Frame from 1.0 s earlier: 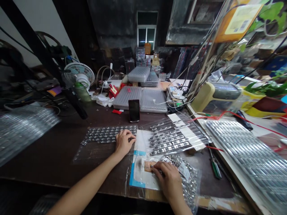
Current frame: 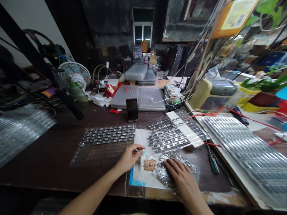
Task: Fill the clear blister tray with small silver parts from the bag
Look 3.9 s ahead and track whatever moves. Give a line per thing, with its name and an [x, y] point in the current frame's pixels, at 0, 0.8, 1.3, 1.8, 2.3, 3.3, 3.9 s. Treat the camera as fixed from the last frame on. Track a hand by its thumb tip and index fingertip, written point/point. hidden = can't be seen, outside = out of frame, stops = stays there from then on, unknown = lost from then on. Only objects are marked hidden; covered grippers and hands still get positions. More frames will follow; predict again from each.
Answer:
small silver buckle piece: [141, 149] [149, 162] [151, 164] [145, 155] [146, 156] [156, 167] [131, 139]
left hand: [142, 151]/[145, 149] [149, 164]/[151, 163] [152, 166]/[152, 165] [145, 155]/[146, 153] [146, 156]/[148, 155] [157, 170]/[159, 168] [130, 138]/[132, 138]
right hand: [176, 170]/[163, 162] [167, 162]/[167, 165] [167, 162]/[167, 164] [153, 162]/[153, 163] [165, 166]/[156, 159] [169, 166]/[166, 164] [153, 164]/[153, 164]

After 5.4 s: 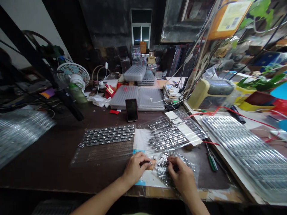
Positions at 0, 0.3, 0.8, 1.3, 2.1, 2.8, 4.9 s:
small silver buckle piece: [150, 162] [151, 164] [146, 155] [146, 155] [156, 164] [156, 165] hidden
left hand: [149, 163]/[152, 161] [151, 164]/[153, 163] [145, 154]/[148, 154] [146, 154]/[148, 154] [155, 166]/[157, 164] [156, 167]/[159, 166] [80, 143]/[84, 138]
right hand: [170, 162]/[169, 162] [169, 161]/[165, 158] [151, 162]/[149, 163] [172, 167]/[162, 161] [168, 163]/[168, 164] [168, 163]/[168, 164] unknown

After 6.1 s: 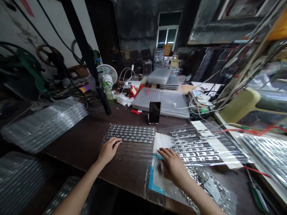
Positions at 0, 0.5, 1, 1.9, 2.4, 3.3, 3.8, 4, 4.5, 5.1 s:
small silver buckle piece: hidden hidden hidden hidden hidden hidden hidden [174, 152] [164, 169] [174, 176]
left hand: [119, 142]/[122, 141] [134, 141]/[136, 141] [153, 138]/[153, 139] [142, 135]/[142, 132] unknown
right hand: [164, 160]/[158, 152] [159, 158]/[153, 149] [172, 182]/[167, 167] [192, 182]/[188, 179] [192, 181]/[190, 181] [189, 182]/[188, 178] [193, 179]/[192, 180] [191, 180]/[187, 176] [185, 177]/[182, 177] [185, 178]/[182, 178]

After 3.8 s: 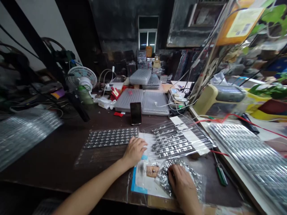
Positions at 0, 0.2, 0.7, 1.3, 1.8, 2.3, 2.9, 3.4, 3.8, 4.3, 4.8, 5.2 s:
clear plastic bag of small silver parts: [181, 178] [181, 178] [181, 178] [181, 178] [181, 178] [181, 178] [181, 178] [181, 178] [181, 178] [178, 182] [179, 184] [176, 180]
small silver buckle piece: hidden [153, 148] [145, 167] [154, 171] [148, 162] [147, 161] [159, 172] [156, 167] [135, 141] hidden hidden hidden
left hand: [146, 149]/[147, 145] [155, 148]/[153, 148] [143, 168]/[146, 165] [153, 171]/[156, 169] [149, 162]/[151, 163] [147, 160]/[149, 160] [159, 173]/[161, 171] [153, 162]/[155, 162] [135, 140]/[135, 140] [151, 160]/[151, 156] [172, 189]/[168, 188] [169, 187]/[168, 187]
right hand: [169, 169]/[169, 171] [167, 171]/[164, 169] [162, 170]/[161, 170] [162, 171]/[160, 171] [155, 169]/[154, 170] [174, 178]/[164, 168] [172, 173]/[170, 170] [166, 172]/[164, 170] [152, 170]/[150, 169] [182, 166]/[186, 159] [179, 164]/[176, 161] [171, 174]/[168, 166]

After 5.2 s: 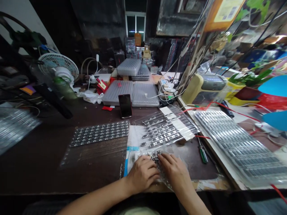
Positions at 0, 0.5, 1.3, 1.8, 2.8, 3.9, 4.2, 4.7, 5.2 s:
small silver buckle piece: hidden [143, 143] [140, 158] [145, 160] [149, 160] [109, 141] stops
small silver buckle piece: hidden hidden hidden hidden hidden hidden [143, 136] [138, 150] [143, 158]
left hand: [159, 173]/[158, 173] [142, 144]/[142, 145] [140, 157]/[143, 156] [145, 160]/[148, 158] [150, 160]/[152, 158] [113, 139]/[115, 138] [142, 136]/[142, 136] [138, 150]/[142, 149] [142, 158]/[145, 157]
right hand: [161, 160]/[158, 154] [162, 161]/[161, 162] [152, 158]/[150, 158] [152, 159]/[151, 158] [160, 162]/[158, 159] [144, 159]/[143, 158] [154, 159]/[150, 154] [159, 159]/[158, 157] [160, 159]/[158, 158]

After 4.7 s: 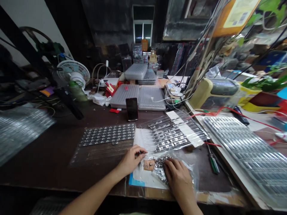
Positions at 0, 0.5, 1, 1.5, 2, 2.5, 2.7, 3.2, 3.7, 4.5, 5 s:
clear plastic bag of small silver parts: [175, 173] [175, 173] [175, 173] [175, 173] [175, 173] [175, 173] [175, 173] [175, 173] [175, 173] [179, 171] [181, 172]
small silver buckle piece: [144, 153] [149, 162] [151, 165] [147, 158] [147, 158] [147, 155] [148, 154] [157, 165] [156, 165] [125, 142] [122, 142]
left hand: [144, 153]/[148, 153] [148, 162]/[151, 161] [150, 165]/[153, 164] [146, 157]/[149, 157] [147, 158]/[149, 157] [147, 155]/[149, 154] [148, 153]/[149, 153] [157, 167]/[158, 166] [156, 164]/[157, 164] [126, 144]/[128, 142] [157, 177]/[161, 174]
right hand: [166, 165]/[164, 163] [167, 165]/[165, 164] [165, 165]/[163, 163] [152, 163]/[149, 163] [152, 164]/[149, 162] [152, 164]/[148, 162] [158, 165]/[152, 158] [169, 167]/[166, 165] [170, 169]/[165, 165] [173, 172]/[165, 165] [166, 169]/[161, 164]

